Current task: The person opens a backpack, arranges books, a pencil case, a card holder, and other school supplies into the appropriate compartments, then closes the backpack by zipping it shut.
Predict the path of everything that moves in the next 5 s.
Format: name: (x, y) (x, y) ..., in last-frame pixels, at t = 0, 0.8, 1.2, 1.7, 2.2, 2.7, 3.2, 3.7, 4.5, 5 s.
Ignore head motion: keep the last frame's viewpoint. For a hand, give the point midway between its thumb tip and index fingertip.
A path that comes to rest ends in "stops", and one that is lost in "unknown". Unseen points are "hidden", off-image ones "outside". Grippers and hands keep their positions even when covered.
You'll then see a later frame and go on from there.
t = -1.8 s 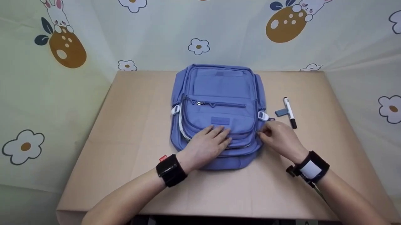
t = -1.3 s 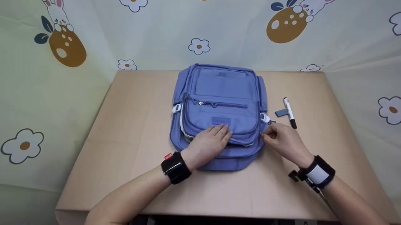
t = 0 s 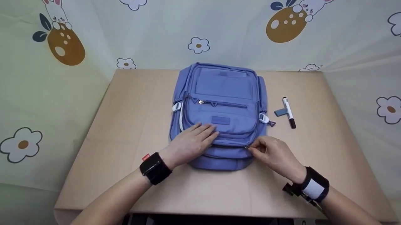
left hand: (211, 139) (203, 137) (203, 138) (202, 137) (205, 140) (212, 153) (203, 148) (183, 140) (183, 140) (183, 137)
right hand: (248, 152) (231, 156) (216, 153) (235, 146) (234, 146) (234, 145) (234, 145) (236, 145) (201, 144) (203, 144)

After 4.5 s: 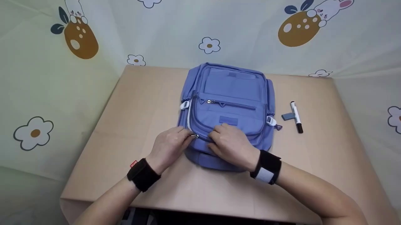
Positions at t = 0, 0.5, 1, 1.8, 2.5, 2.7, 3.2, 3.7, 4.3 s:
left hand: (190, 138) (190, 135) (184, 125) (184, 123) (185, 105) (186, 100) (188, 94) (188, 96) (194, 100)
right hand: (208, 143) (210, 143) (214, 144) (199, 138) (200, 138) (199, 138) (199, 137) (199, 138) (205, 130)

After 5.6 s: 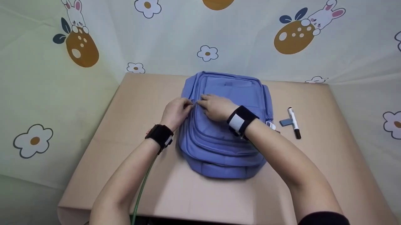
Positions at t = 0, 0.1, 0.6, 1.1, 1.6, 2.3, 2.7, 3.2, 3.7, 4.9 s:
left hand: (190, 107) (189, 107) (188, 116) (189, 121) (189, 121) (189, 130) (193, 138) (192, 138) (193, 138) (210, 147)
right hand: (198, 107) (197, 108) (197, 109) (198, 109) (210, 122) (211, 126) (211, 126) (225, 135) (234, 144) (236, 145)

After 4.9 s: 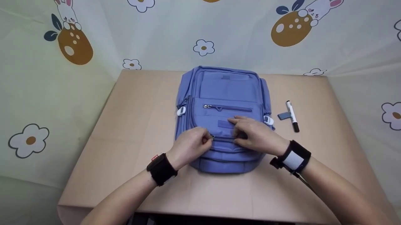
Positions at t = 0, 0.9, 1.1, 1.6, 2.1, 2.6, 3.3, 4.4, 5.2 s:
left hand: (208, 142) (211, 143) (217, 144) (230, 146) (216, 137) (215, 138) (215, 138) (237, 138) (238, 138)
right hand: (234, 140) (248, 138) (248, 138) (247, 139) (248, 139) (235, 147) (251, 146) (254, 140) (265, 127)

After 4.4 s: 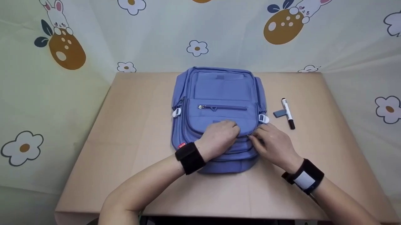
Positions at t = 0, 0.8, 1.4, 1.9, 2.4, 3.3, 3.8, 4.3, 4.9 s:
left hand: (233, 137) (233, 137) (234, 138) (232, 137) (233, 138) (234, 129) (211, 117) (197, 100) (198, 91)
right hand: (249, 139) (260, 126) (259, 117) (259, 110) (259, 108) (243, 126) (248, 113) (251, 98) (259, 91)

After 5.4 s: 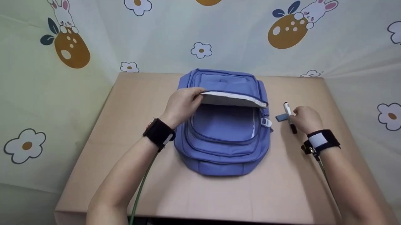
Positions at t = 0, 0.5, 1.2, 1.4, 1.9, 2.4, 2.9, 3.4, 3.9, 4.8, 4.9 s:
white marker with black cap: (290, 117) (292, 116) (256, 111) (230, 117) (231, 111) stops
small blue eraser: (282, 117) (282, 117) (282, 117) (282, 117) (282, 117) (282, 117) (282, 117) (280, 117) (280, 118) (232, 122) (226, 119)
right hand: (290, 119) (295, 124) (257, 111) (236, 117) (236, 115) (243, 117) (282, 108) (279, 117) (277, 119) (233, 124) (227, 123)

